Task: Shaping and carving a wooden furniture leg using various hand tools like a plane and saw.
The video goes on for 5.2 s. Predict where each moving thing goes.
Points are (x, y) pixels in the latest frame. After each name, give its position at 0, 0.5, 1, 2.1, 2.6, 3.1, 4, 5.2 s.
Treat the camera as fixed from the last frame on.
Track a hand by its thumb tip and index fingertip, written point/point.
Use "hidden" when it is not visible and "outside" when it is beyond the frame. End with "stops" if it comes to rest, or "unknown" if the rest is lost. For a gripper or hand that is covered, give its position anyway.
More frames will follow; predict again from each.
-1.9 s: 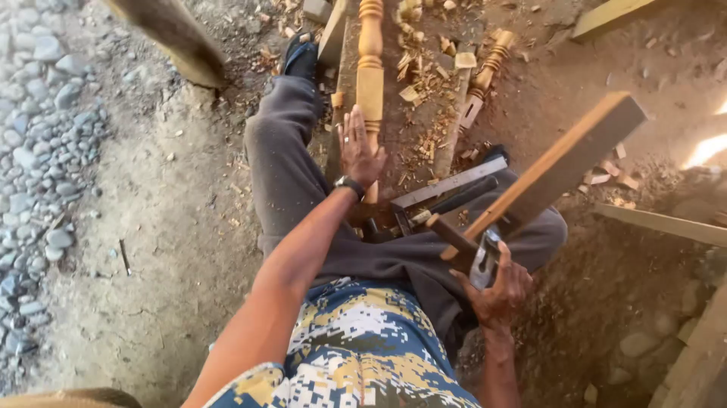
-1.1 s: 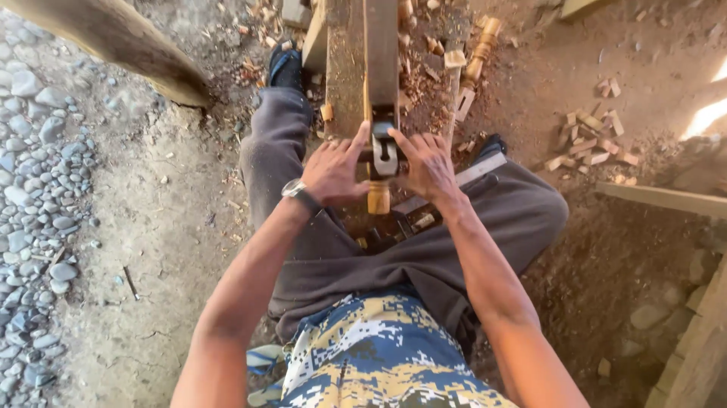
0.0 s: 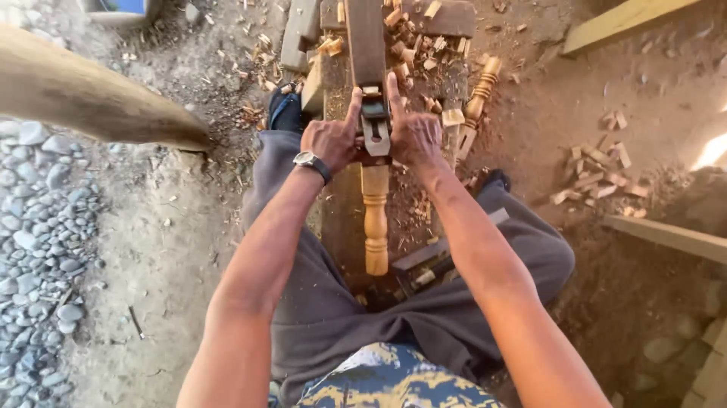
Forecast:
long wooden hand plane: (369, 70) (353, 123) (374, 105) (362, 127) (371, 92) (419, 119) (406, 139) (406, 139)
long turned wooden furniture leg: (375, 179) (375, 179) (375, 179) (375, 179) (375, 179) (363, 132) (316, 166) (343, 152)
metal try square with dark handle: (437, 247) (437, 247) (437, 247) (437, 247) (437, 247) (437, 247) (433, 210) (325, 187)
left hand: (343, 129)/(356, 88) (363, 184)/(357, 138) (373, 103)/(354, 109) (357, 195)/(356, 152) (356, 150)/(360, 103) (381, 224)/(353, 193) (316, 248)/(292, 229) (346, 244)/(345, 232)
right hand: (368, 120)/(397, 75) (367, 184)/(390, 129) (378, 145)/(393, 114) (365, 194)/(393, 147) (377, 135)/(390, 97) (408, 180)/(434, 132) (386, 230)/(398, 219) (343, 265)/(346, 244)

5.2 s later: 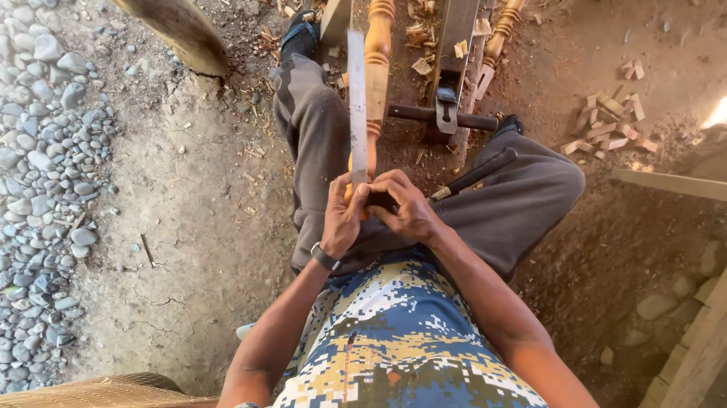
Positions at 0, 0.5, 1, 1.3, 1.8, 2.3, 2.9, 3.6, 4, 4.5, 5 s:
long wooden hand plane: (453, 57) (453, 57) (453, 57) (453, 57) (453, 57) (453, 57) (453, 57) (563, 94) (622, 138) (636, 136) (462, 71)
long turned wooden furniture leg: (376, 85) (386, 95) (415, 86) (418, 78) (428, 69) (379, 87) (365, 62) (365, 62) (361, 57) (384, 84) (419, 61)
metal try square with dark handle: (358, 119) (394, 135) (291, 52) (436, 32) (363, 54) (314, 69) (326, 90) (419, 115) (452, 68) stops
left hand: (369, 190)/(367, 178) (376, 192)/(381, 192) (301, 105)/(298, 85) (380, 53)/(391, 26) (389, 44)/(382, 55) (308, 101)/(293, 82) (322, 132)/(312, 116) (407, 177)/(398, 162) (386, 120)/(374, 77) (395, 109)/(365, 69) (362, 63)/(333, 27)
right hand: (367, 209)/(371, 188) (395, 174)/(383, 182) (437, 223)/(452, 151) (428, 219)/(443, 154) (432, 189)/(445, 128) (354, 213)/(370, 165) (396, 149)/(405, 127) (492, 203)/(530, 162) (499, 200)/(563, 184) (497, 210)/(557, 191) (418, 182)/(448, 135)

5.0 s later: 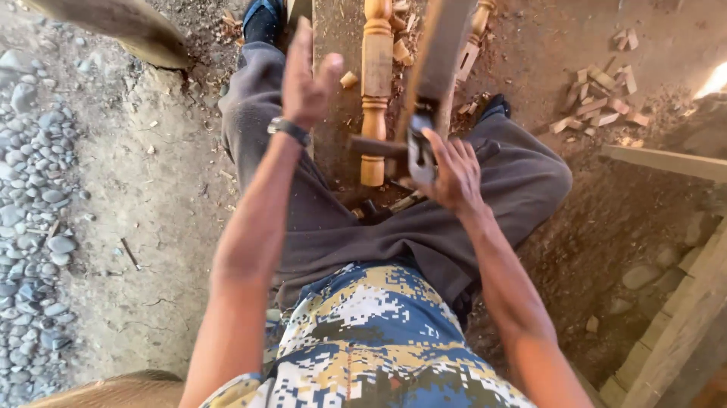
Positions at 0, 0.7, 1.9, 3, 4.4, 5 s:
long wooden hand plane: (432, 79) (377, 56) (381, 58) (382, 50) outside (369, 83)
left hand: (334, 55)/(300, 16) (357, 109)/(361, 70) (351, 82)/(365, 42) (356, 83)/(366, 36) (363, 47)/outside (357, 143)/(353, 97)
right hand: (400, 178)/(429, 129) (372, 117)/(399, 60) (384, 77)/(402, 36) (404, 79)/(401, 31) (383, 42)/outside (376, 139)/(389, 90)

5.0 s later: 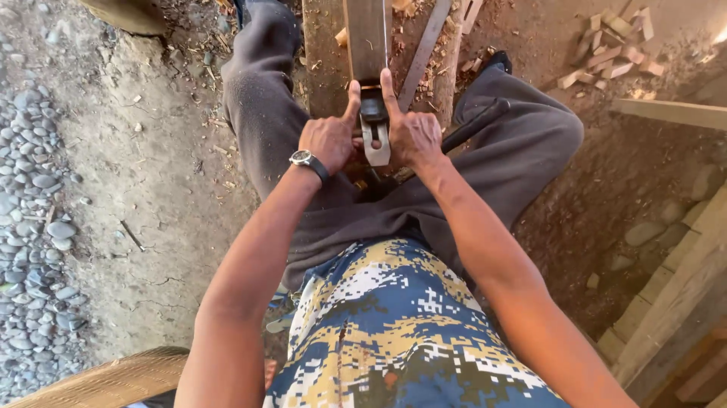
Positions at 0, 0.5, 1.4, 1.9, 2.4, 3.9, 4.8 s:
long wooden hand plane: (369, 66) (377, 23) outside outside outside (364, 11) outside
left hand: (359, 135)/(352, 84) (363, 44)/outside (345, 46)/outside (352, 68)/(343, 8) (357, 25)/outside (352, 70)/(346, 14) (339, 53)/(344, 11)
right hand: (380, 128)/(392, 74) (370, 44)/outside (360, 32)/outside (373, 54)/outside (372, 14)/outside (375, 59)/(386, 1) (387, 45)/(380, 1)

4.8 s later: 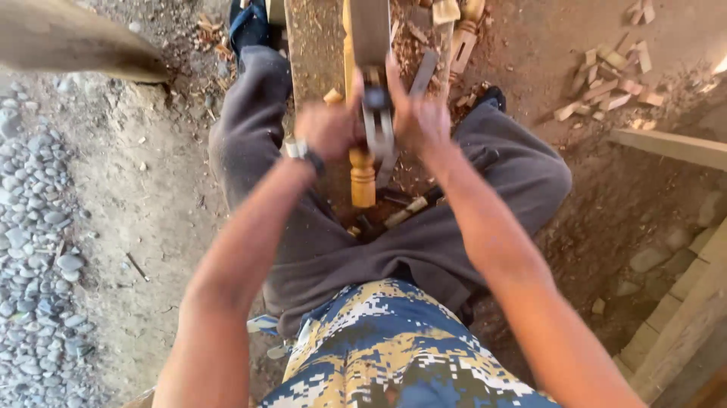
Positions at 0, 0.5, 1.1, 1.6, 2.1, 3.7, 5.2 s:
long wooden hand plane: (373, 62) (369, 86) outside (571, 173) (487, 134) (448, 121) (448, 121)
long turned wooden furniture leg: (357, 113) (357, 113) (357, 113) (357, 113) (357, 113) (333, 89) (417, 140)
metal try square with dark handle: (420, 82) (420, 82) (420, 82) (402, 91) (277, 111) (142, 191) hidden
left hand: (352, 107)/(357, 69) (355, 133)/(351, 84) (379, 79)/outside (409, 182)/(410, 164) (313, 206)/(291, 193) (159, 240)/(112, 232) unknown
right hand: (398, 99)/(392, 60) (360, 126)/(393, 70) (375, 51)/outside (491, 234)/(546, 187) (438, 195)/(471, 156) (350, 202)/(369, 176) (388, 153)/(418, 115)

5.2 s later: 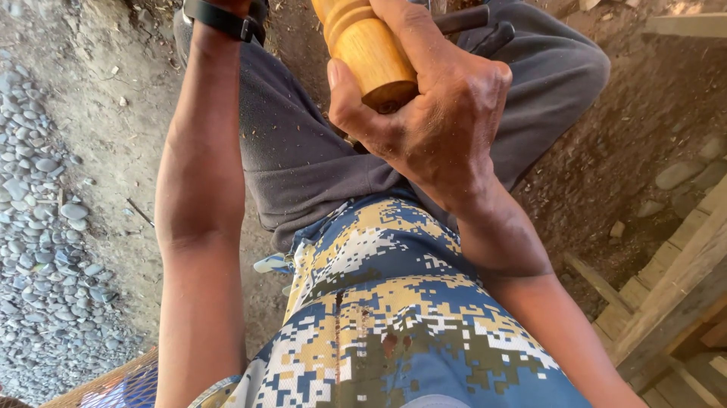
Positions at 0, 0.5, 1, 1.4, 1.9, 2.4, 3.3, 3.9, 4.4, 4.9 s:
long wooden hand plane: (423, 9) (423, 9) (423, 9) (423, 9) (423, 9) outside outside outside outside outside
long turned wooden furniture leg: (358, 34) (370, 32) (350, 47) outside outside outside outside outside stops
metal try square with dark handle: hidden hidden hidden (166, 14) outside outside outside stops
right hand: (338, 66)/outside (346, 70)/(382, 1) (333, 113)/(382, 63) (329, 135)/(344, 76) (426, 64)/outside (475, 105)/(511, 34) (409, 82)/(447, 23) outside outside (348, 37)/outside

